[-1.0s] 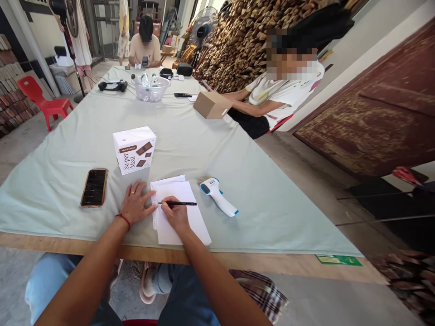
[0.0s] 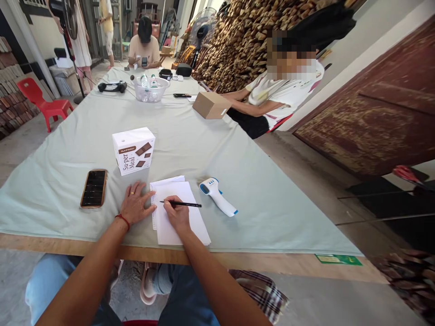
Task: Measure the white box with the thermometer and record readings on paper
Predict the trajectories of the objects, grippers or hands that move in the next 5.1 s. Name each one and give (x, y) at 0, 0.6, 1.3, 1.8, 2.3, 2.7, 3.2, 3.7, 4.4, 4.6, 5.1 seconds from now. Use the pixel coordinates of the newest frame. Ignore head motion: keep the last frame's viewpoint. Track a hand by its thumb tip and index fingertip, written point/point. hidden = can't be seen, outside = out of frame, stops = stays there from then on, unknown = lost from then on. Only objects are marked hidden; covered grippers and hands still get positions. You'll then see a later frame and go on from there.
white Super Meal box: (134, 151) (134, 151) (134, 151) (134, 151) (132, 153) (130, 154) (134, 171) stops
white and blue infrared thermometer: (216, 195) (216, 195) (216, 195) (216, 195) (215, 190) (222, 179) (159, 182) (146, 175) stops
left hand: (155, 207)/(154, 193) (155, 208)/(154, 193) (154, 208)/(153, 193) (141, 190)/(136, 185) unknown
right hand: (166, 202)/(165, 203) (167, 200)/(165, 198) (177, 197)/(167, 192) (212, 191)/(213, 183) (207, 194)/(215, 191) (210, 187)/(217, 180) (149, 190)/(149, 191) (138, 181)/(141, 188) stops

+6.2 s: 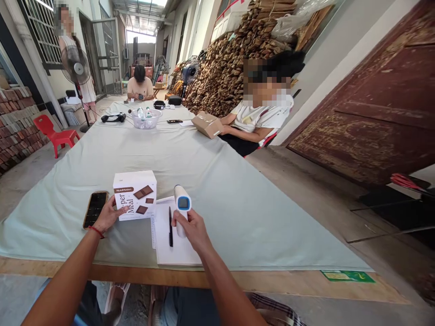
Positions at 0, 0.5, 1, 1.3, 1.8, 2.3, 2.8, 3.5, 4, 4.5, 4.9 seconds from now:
white Super Meal box: (135, 195) (136, 169) stops
white and blue infrared thermometer: (182, 206) (201, 211) (198, 214) (194, 224) (195, 229) (206, 215) (212, 219) stops
black pen: (171, 227) (171, 227) (171, 227) (171, 227) (171, 227) (171, 227) (171, 227) (167, 263) (142, 315) (210, 251) (190, 221)
stack of white paper: (175, 233) (175, 233) (175, 233) (171, 220) (172, 226) (166, 241) (164, 242) (164, 235) stops
left hand: (130, 206)/(126, 195) (132, 180)/(125, 176) unknown
right hand: (174, 210)/(176, 218) (194, 211)/(193, 221) (190, 216)/(190, 225) (185, 227)/(184, 238) (186, 233)/(179, 234) (204, 223)/(209, 213) (182, 217)/(176, 214) (148, 244)/(139, 255) (118, 305)/(119, 315) (196, 235)/(177, 235) (169, 214)/(167, 215)

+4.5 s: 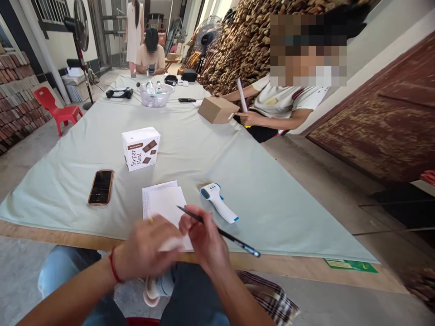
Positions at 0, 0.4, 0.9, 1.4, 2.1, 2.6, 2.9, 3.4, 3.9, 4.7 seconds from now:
black pen: (219, 231) (197, 201) (173, 202) (167, 205) (167, 206) (173, 205) stops
left hand: (173, 250)/(179, 235) (160, 237)/(152, 207) (149, 209)/(151, 201) stops
right hand: (204, 215)/(183, 214) (175, 194)/(173, 195) (158, 204)/(160, 205) (156, 206)/(158, 210) stops

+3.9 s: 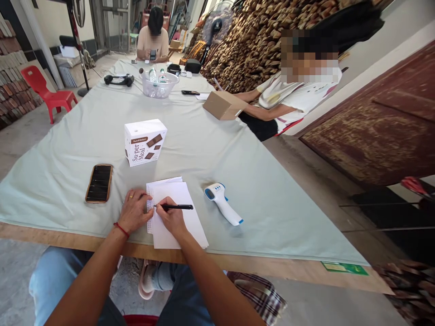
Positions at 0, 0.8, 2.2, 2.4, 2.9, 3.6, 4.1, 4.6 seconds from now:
white Super Meal box: (145, 142) (145, 142) (145, 142) (145, 142) (145, 142) (145, 142) (143, 139) (149, 154)
white and blue infrared thermometer: (222, 202) (222, 202) (222, 202) (222, 202) (222, 202) (215, 193) (209, 192) (208, 190)
black pen: (173, 206) (175, 207) (176, 206) (175, 207) (193, 214) (202, 200) stops
left hand: (150, 209)/(152, 200) (150, 208)/(152, 200) (150, 209)/(152, 200) (150, 209)/(152, 200) (150, 208)/(152, 199) (139, 181)/(130, 169) (139, 159)/(125, 145) (134, 162)/(130, 157)
right hand: (158, 205)/(160, 209) (158, 206)/(160, 209) (160, 205)/(161, 208) (160, 205)/(162, 209) (174, 197)/(171, 196) (209, 197)/(220, 189) (207, 199)/(215, 193) (204, 196)/(211, 190)

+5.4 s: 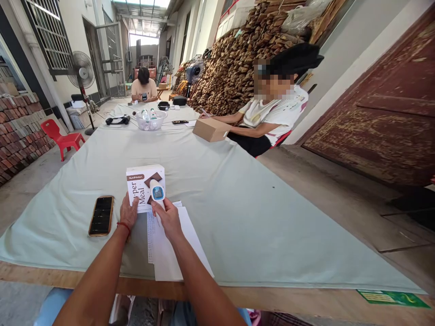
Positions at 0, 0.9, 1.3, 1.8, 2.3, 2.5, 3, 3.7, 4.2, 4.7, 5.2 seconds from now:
white and blue infrared thermometer: (158, 195) (155, 194) (155, 194) (156, 195) (160, 195) (172, 208) (172, 220) (213, 240) (216, 238) (229, 224) (234, 234)
black pen: (184, 229) (184, 229) (184, 229) (184, 229) (184, 229) (184, 229) (184, 229) (184, 229) (184, 229) (184, 229) (177, 222)
left hand: (137, 197)/(136, 193) (136, 197)/(136, 193) (136, 197)/(136, 193) (137, 196)/(137, 193) (136, 197)/(136, 193) (136, 196)/(136, 192) (136, 195)/(136, 191) (132, 194)/(125, 187) (131, 200)/(122, 196) (141, 211)/(145, 210) (145, 217)/(151, 213)
right hand: (152, 201)/(154, 205) (148, 198)/(152, 205) (148, 199)/(152, 206) (149, 198)/(152, 205) (153, 201)/(156, 207) (162, 212)/(163, 217) (162, 225)/(164, 230) (198, 245)/(193, 250) (209, 244)/(209, 231) (230, 230)/(236, 225) (179, 228)/(173, 217)

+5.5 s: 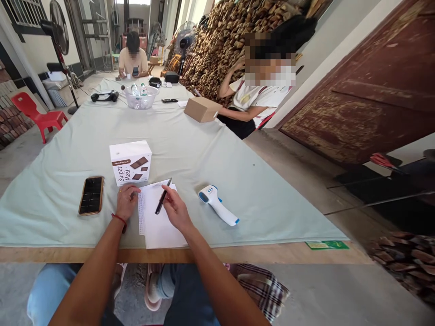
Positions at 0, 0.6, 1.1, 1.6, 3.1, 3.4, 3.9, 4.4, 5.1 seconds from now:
black pen: (163, 197) (166, 206) (159, 211) (155, 212) (159, 210) (159, 210) (159, 210) stops
left hand: (132, 197)/(140, 193) (139, 204)/(144, 199) (141, 207)/(144, 201) (140, 210)/(143, 201) (142, 215)/(142, 204) (142, 216)/(142, 204) stops
right hand: (162, 200)/(158, 191) (155, 211)/(155, 209) (149, 212)/(150, 213) stops

